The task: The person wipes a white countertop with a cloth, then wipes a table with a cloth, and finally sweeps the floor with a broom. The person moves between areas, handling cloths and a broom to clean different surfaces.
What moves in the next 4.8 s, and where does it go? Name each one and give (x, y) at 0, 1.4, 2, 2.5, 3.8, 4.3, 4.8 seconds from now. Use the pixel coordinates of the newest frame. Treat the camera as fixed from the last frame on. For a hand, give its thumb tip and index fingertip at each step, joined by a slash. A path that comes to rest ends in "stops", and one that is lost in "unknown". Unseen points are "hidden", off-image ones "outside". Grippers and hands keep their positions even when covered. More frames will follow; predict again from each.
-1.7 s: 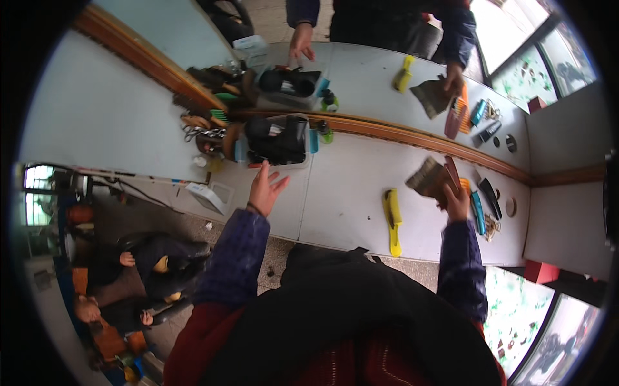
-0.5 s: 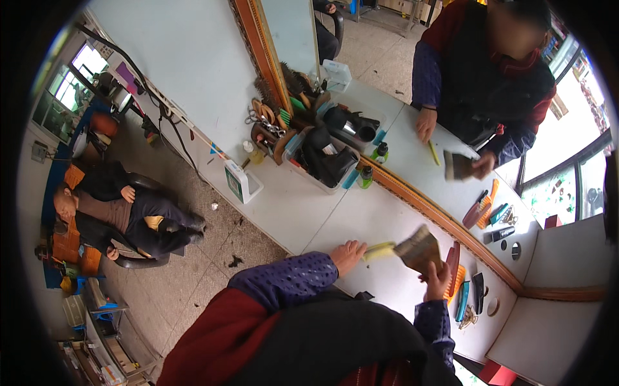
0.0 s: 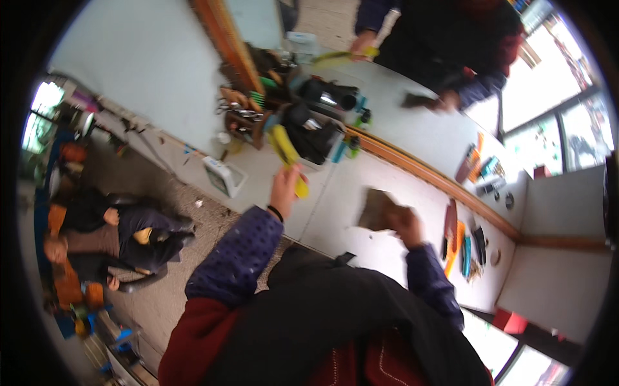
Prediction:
wide wooden dusting brush: (380, 211) (404, 234) (404, 234) (404, 234) (404, 234) (408, 224) (418, 202)
yellow-green hairbrush: (288, 156) (295, 137) stops
reddish-brown combs: (450, 228) (446, 217) (372, 213) (305, 208) (263, 190) (316, 200) (318, 205)
orange wide-tooth comb: (458, 243) (458, 243) (453, 246) (443, 215) (257, 82) stops
left hand: (295, 168)/(301, 170) (362, 249)/(367, 247) (372, 214)/(375, 222) (315, 214)/(324, 215) (268, 214)/(276, 212) (301, 212)/(304, 210) (303, 218)/(307, 217)
right hand: (390, 217)/(394, 217) (436, 239)/(441, 236) (438, 262)/(449, 258) (435, 242)/(438, 241) (330, 171)/(333, 153) (391, 248)/(410, 250) (406, 213)/(414, 216)

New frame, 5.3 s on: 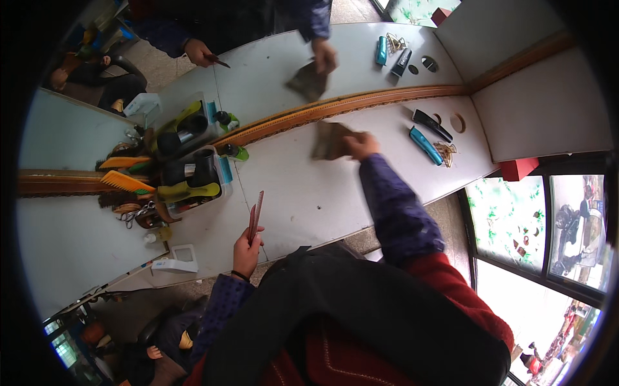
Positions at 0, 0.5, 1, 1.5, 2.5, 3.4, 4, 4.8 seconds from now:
wide wooden dusting brush: (333, 141) (285, 212) (373, 204) (422, 198) hidden (382, 197) (382, 197) (388, 181)
reddish-brown combs: (255, 219) (263, 184) (271, 160) (266, 163) stops
teal hair clipper: (426, 146) (426, 146) (426, 146) (426, 146) (305, 158) (300, 155) stops
black hair clipper: (432, 125) (432, 125) (432, 125) (432, 125) (432, 125) (385, 135) (319, 211) (346, 197)
gold hair claw clip: (446, 152) (446, 152) (446, 152) (446, 152) (446, 152) (446, 152) (380, 161) (282, 195)
left hand: (257, 236)/(261, 232) (254, 201)/(254, 191) (256, 178)/(257, 159) (301, 199)/(300, 178) (282, 222)/(277, 205) (383, 172)/(373, 156) (333, 219)/(320, 218) (350, 219)/(344, 207)
right hand: (346, 143)/(352, 146) (308, 200)/(314, 191) (390, 215)/(391, 208) (436, 205)/(436, 201) (307, 163)/(306, 156) (377, 150)/(385, 139) (384, 159)/(384, 158) (398, 195)/(404, 187)

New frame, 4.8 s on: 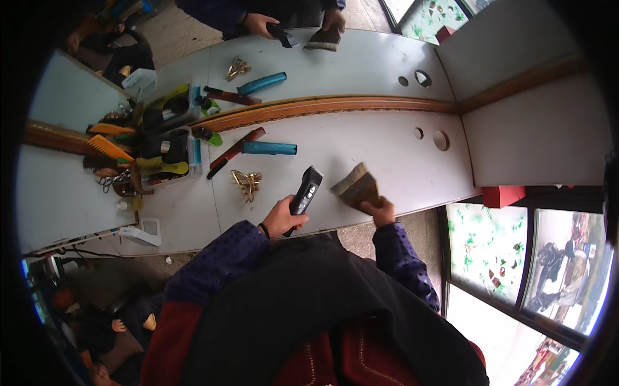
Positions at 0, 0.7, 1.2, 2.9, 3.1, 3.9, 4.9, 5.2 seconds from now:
wide wooden dusting brush: (357, 188) (412, 175) (400, 175) (424, 143) (333, 151) (443, 146) (456, 186) (464, 198)
black hair clipper: (305, 195) (361, 191) (359, 196) (280, 187) (300, 174) (330, 164) (328, 151) (323, 152)
left hand: (308, 218)/(304, 205) (351, 211)/(350, 200) (350, 218)/(350, 208) (287, 212)/(284, 200) (303, 197)/(301, 187) (335, 186)/(331, 176) (335, 162)/(330, 160) (331, 157)/(326, 159)
right hand: (365, 204)/(374, 197) (414, 182)/(420, 182) (407, 181)/(412, 179) (418, 147)/(417, 146) (354, 147)/(357, 145) (444, 153)/(442, 153) (457, 199)/(455, 198) (469, 207)/(467, 208)

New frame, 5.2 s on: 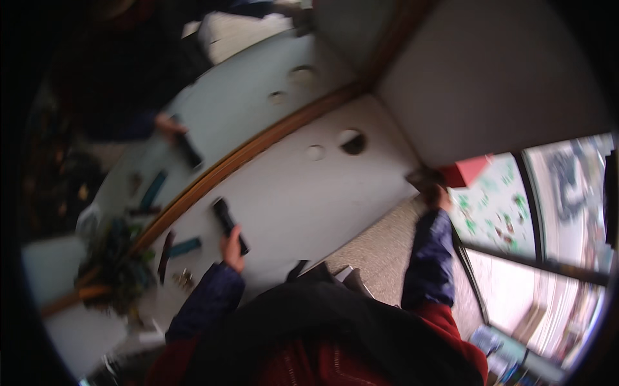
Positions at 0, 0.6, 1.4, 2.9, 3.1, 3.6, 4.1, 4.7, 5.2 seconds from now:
wide wooden dusting brush: (424, 180) (374, 207) (242, 270) (232, 268) (217, 276) (365, 219) (388, 219) (271, 266) (271, 266)
black hair clipper: (229, 224) (209, 212) (181, 226) (181, 226) (181, 226) (181, 226) (181, 226) (181, 226) hidden
gold hair claw clip: (184, 279) (184, 279) (187, 273) (168, 272) (168, 272) (168, 272) (168, 272) (168, 272) hidden
left hand: (237, 226)/(237, 226) (222, 205)/(229, 211) (202, 279)/(186, 266) (204, 325)/(197, 317) (209, 322)/(203, 313) (223, 305)/(221, 294) (233, 297)/(234, 288) (250, 303)/(258, 300) (296, 351)/(304, 352)
right hand: (435, 187)/(434, 187) (395, 204)/(398, 200) (214, 247)/(208, 231) (251, 261)/(254, 229) (230, 281)/(229, 242) (375, 213)/(381, 211) (383, 213)/(389, 218) (308, 297)/(314, 293) (321, 385)/outside

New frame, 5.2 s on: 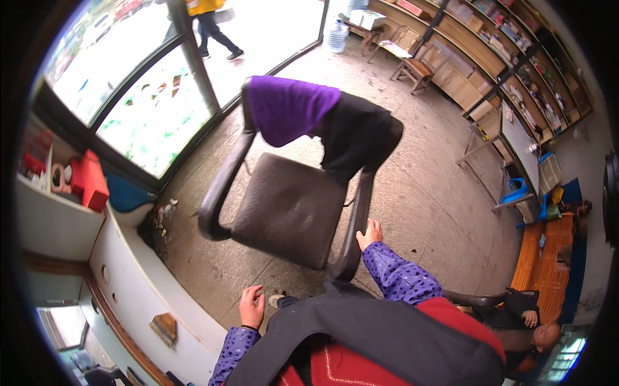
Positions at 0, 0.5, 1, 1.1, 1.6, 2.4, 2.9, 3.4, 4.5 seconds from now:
black cloth: (354, 135) (354, 135) (354, 135) (354, 135) (346, 138) (376, 125) (366, 107) stops
purple towel: (288, 109) (288, 109) (288, 109) (288, 109) (288, 109) (288, 109) (294, 114) (334, 92) (299, 117)
black barber chair: (292, 201) (299, 202) (301, 189) stops
left hand: (262, 296)/(261, 287) (324, 284)/(324, 273) (334, 265)/(334, 257) (335, 248)/(333, 241) (335, 123)/(312, 133) (357, 134)/(352, 134) (368, 109)/(361, 109) (341, 82)/(333, 84) (391, 161)/(395, 171)
right hand: (356, 234)/(366, 222) (337, 249)/(340, 251) (344, 260)/(343, 256) (363, 236)/(360, 237) (434, 183)/(429, 185) (390, 134)/(389, 140) (332, 113)/(324, 109) (337, 69)/(327, 75) (258, 112)/(245, 111)

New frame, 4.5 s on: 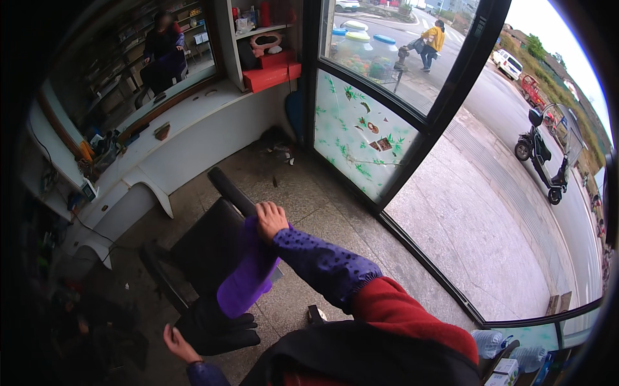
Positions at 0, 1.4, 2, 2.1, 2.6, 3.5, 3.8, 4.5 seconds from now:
black cloth: (215, 326) outside outside outside (292, 381) (225, 301) (225, 301) hidden
purple towel: (250, 268) (265, 276) (265, 276) (265, 276) (265, 276) (265, 276) (265, 276) hidden
left hand: (174, 329)/(167, 327) outside outside outside (204, 370)/(194, 369) (232, 342)/(217, 332) outside outside
right hand: (258, 224)/(257, 208) outside/(350, 385) outside outside outside (304, 368)/(298, 365) (314, 370)/(309, 367) outside

